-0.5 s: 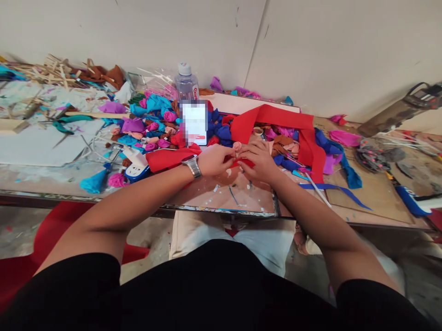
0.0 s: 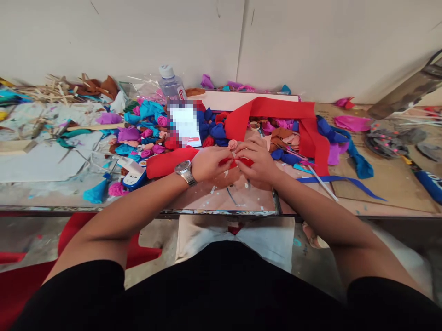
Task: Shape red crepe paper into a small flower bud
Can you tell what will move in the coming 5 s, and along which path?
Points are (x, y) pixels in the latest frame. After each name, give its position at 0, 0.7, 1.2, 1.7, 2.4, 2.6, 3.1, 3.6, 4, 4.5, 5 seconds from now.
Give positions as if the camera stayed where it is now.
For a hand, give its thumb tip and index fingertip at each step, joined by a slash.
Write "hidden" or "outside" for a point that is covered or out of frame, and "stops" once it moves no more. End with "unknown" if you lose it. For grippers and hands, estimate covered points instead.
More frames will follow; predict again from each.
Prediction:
red crepe paper strip: (230, 163) (234, 167) (240, 168) (239, 173) (238, 175) (240, 171) (240, 172) (239, 170) (237, 167) (236, 165) (229, 172)
left hand: (231, 160)/(231, 160) (232, 162)/(233, 162) (232, 164)/(232, 167) (233, 167)/(233, 168) (235, 168)/(235, 168) (235, 165)/(233, 167) (239, 167)/(236, 170) (233, 167)/(235, 167) (230, 165)/(230, 166) (225, 163)/(227, 164) (230, 166)/(230, 169)
right hand: (236, 160)/(235, 161) (235, 161)/(236, 162) (252, 147)/(246, 159) (242, 167)/(243, 168) (240, 168)/(241, 170) (250, 151)/(245, 162) (251, 148)/(248, 161) (247, 153)/(246, 158) (237, 173)/(238, 165) (246, 153)/(248, 154) (235, 165)/(234, 166)

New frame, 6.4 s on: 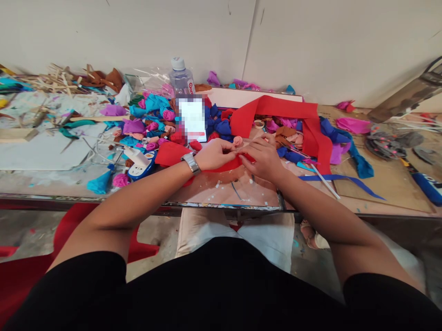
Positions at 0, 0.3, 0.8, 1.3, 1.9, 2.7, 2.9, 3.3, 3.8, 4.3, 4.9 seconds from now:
left hand: (238, 154)/(233, 161) (237, 152)/(233, 160) (237, 156)/(233, 160) (238, 157)/(238, 158) (237, 158)/(238, 161) (232, 159)/(230, 164) (233, 159)/(230, 164) (232, 160)/(230, 166) (232, 158)/(228, 165) (237, 155)/(230, 162) (238, 157)/(235, 162)
right hand: (241, 156)/(237, 154) (241, 155)/(237, 155) (241, 154)/(240, 155) (243, 155)/(243, 158) (245, 158)/(245, 160) (248, 160)/(246, 161) (243, 160)/(240, 160) (241, 158)/(236, 158) (240, 161)/(237, 161) (240, 159)/(236, 157) (241, 156)/(240, 158)

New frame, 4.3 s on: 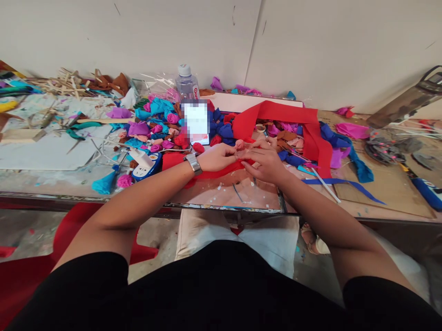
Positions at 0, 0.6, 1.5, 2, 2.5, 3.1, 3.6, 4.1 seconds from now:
red crepe paper strip: (233, 167) (235, 167) (242, 166) (242, 168) (240, 164) (240, 165) (239, 160) (235, 158)
left hand: (239, 158)/(232, 165) (240, 160)/(237, 165) (240, 161)/(241, 162) (240, 162)/(240, 165) (239, 163)/(238, 162) (238, 161)/(238, 163) (229, 155)/(232, 156) (220, 149)/(223, 151)

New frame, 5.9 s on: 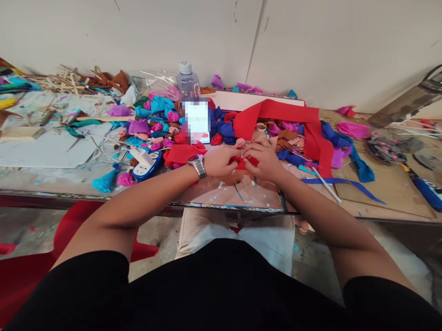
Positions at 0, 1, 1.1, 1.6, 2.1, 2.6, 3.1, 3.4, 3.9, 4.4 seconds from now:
right hand: (244, 160)/(244, 162) (245, 160)/(245, 162) (245, 160)/(244, 163) (246, 160)/(245, 162) (246, 159)/(245, 162) (247, 159)/(243, 159) (243, 161)/(243, 164) (247, 160)/(241, 152) (243, 161)/(239, 162) (243, 158)/(241, 159)

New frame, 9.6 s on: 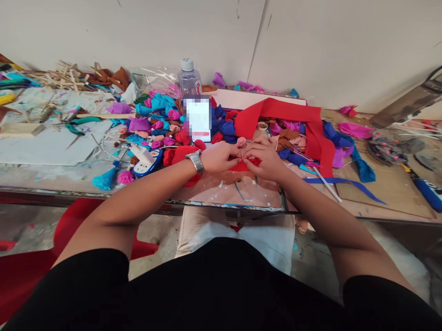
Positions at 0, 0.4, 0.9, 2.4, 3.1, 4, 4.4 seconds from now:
left hand: (238, 160)/(237, 165) (230, 160)/(233, 163) (228, 157)/(232, 161) (234, 161)/(235, 166) stops
right hand: (244, 160)/(245, 164) (246, 159)/(247, 163) (247, 159)/(248, 162) (241, 166)/(244, 166) (253, 161)/(247, 165) (246, 159)/(243, 158) (245, 161)/(246, 163)

